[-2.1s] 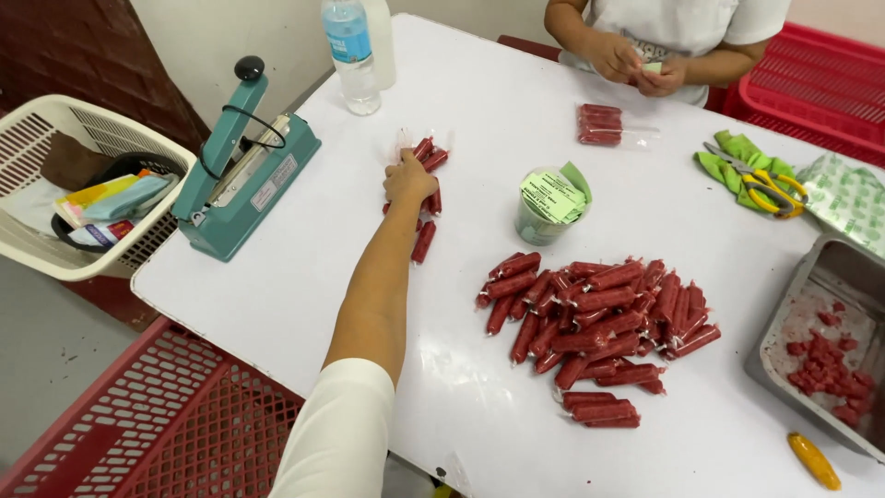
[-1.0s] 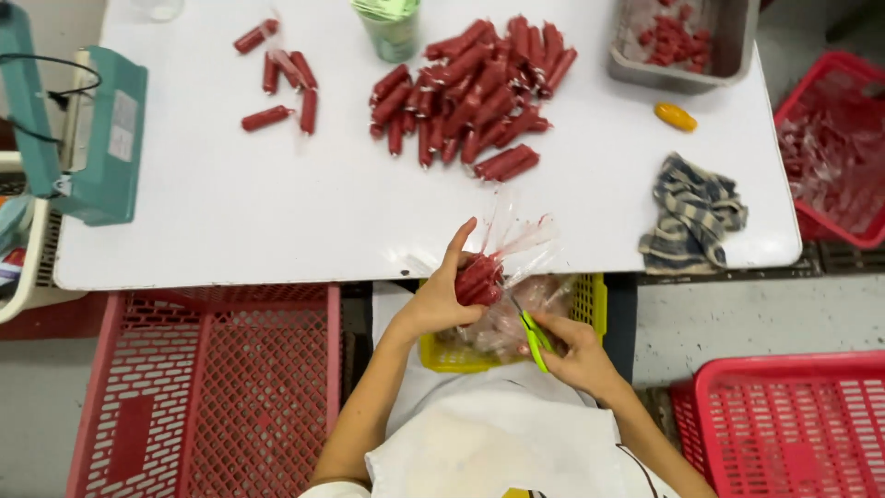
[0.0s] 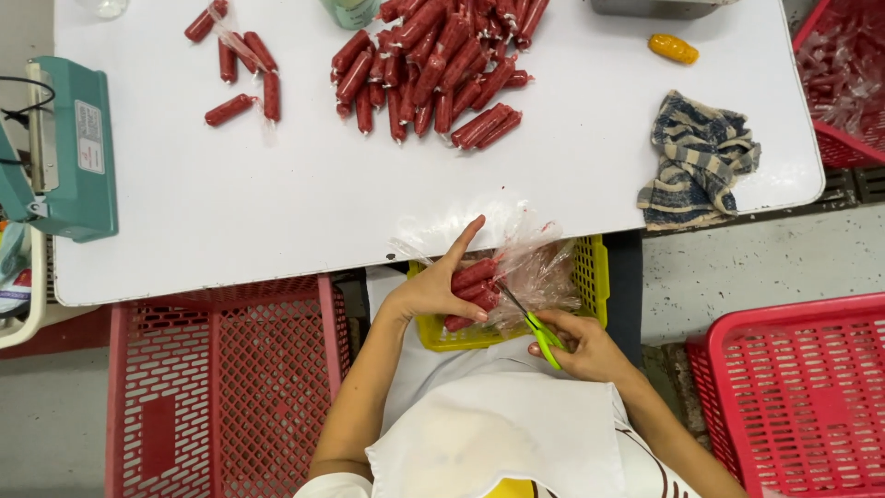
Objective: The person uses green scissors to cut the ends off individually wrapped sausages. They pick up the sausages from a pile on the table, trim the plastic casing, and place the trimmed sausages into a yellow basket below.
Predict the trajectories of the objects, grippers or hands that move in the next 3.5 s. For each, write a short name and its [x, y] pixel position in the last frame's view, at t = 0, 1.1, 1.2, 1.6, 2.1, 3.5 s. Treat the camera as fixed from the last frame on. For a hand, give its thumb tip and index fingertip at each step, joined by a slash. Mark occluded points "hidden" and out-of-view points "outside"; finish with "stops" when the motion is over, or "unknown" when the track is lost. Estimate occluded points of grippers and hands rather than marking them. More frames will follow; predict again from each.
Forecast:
green-handled scissors: [534, 324] [536, 319] [539, 320] [536, 325] [555, 341] [540, 238]
bunch of wrapped red sausages: [472, 290] [477, 315] [474, 313] [478, 310] [473, 305] [373, 82]
left hand: [477, 318]/[475, 213] [489, 345]/[505, 245] [484, 345]/[503, 246] [482, 340]/[505, 243] [477, 327]/[494, 234] [403, 104]/[347, 37]
right hand: [534, 349]/[532, 313] [532, 339]/[531, 303] [535, 342]/[533, 309] [540, 352]/[537, 317] [560, 368]/[551, 334] [552, 262]/[543, 226]

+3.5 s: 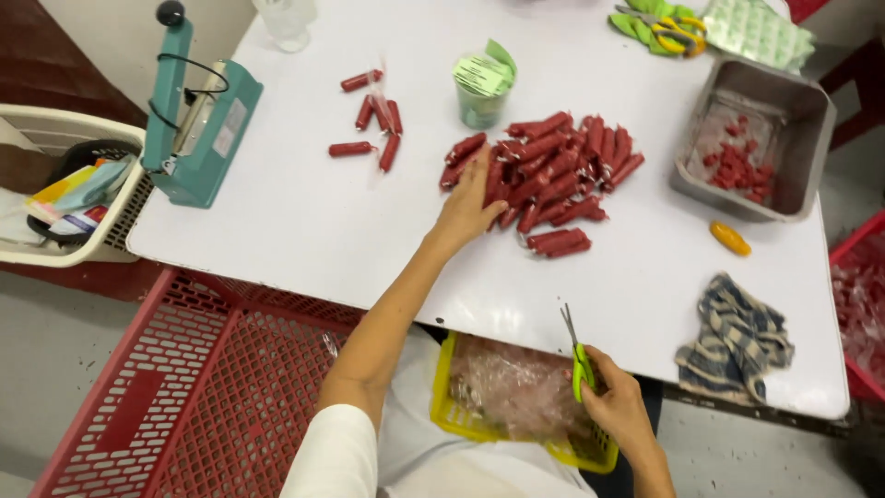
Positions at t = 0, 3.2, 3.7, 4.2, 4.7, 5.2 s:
green-handled scissors: [579, 358] [600, 349] [595, 310] [589, 328] [555, 454] [550, 443]
bunch of wrapped red sausages: [375, 119] [399, 120] [404, 163] [411, 213] [527, 375] [518, 374]
left hand: [507, 205]/[487, 142] [397, 131]/[382, 120] unknown
right hand: [585, 385]/[585, 348] [582, 359]/[603, 340] [578, 329]/[597, 307] [578, 350]/[589, 321] [547, 481]/[556, 437] [543, 467]/[546, 429]

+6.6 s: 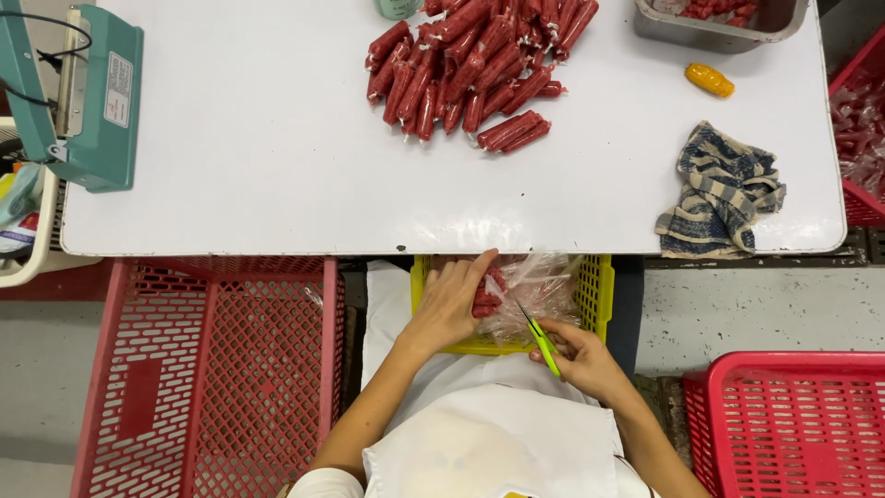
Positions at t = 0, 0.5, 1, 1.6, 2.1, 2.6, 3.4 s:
bunch of wrapped red sausages: [487, 293] [487, 292] [489, 298] [493, 310] [502, 319] [473, 289] hidden
left hand: [475, 317]/[493, 250] [479, 316]/[497, 252] [473, 318]/[500, 257] [469, 308]/[512, 261] [480, 308]/[518, 267] [491, 313]/[487, 230] [289, 180]/[290, 163]

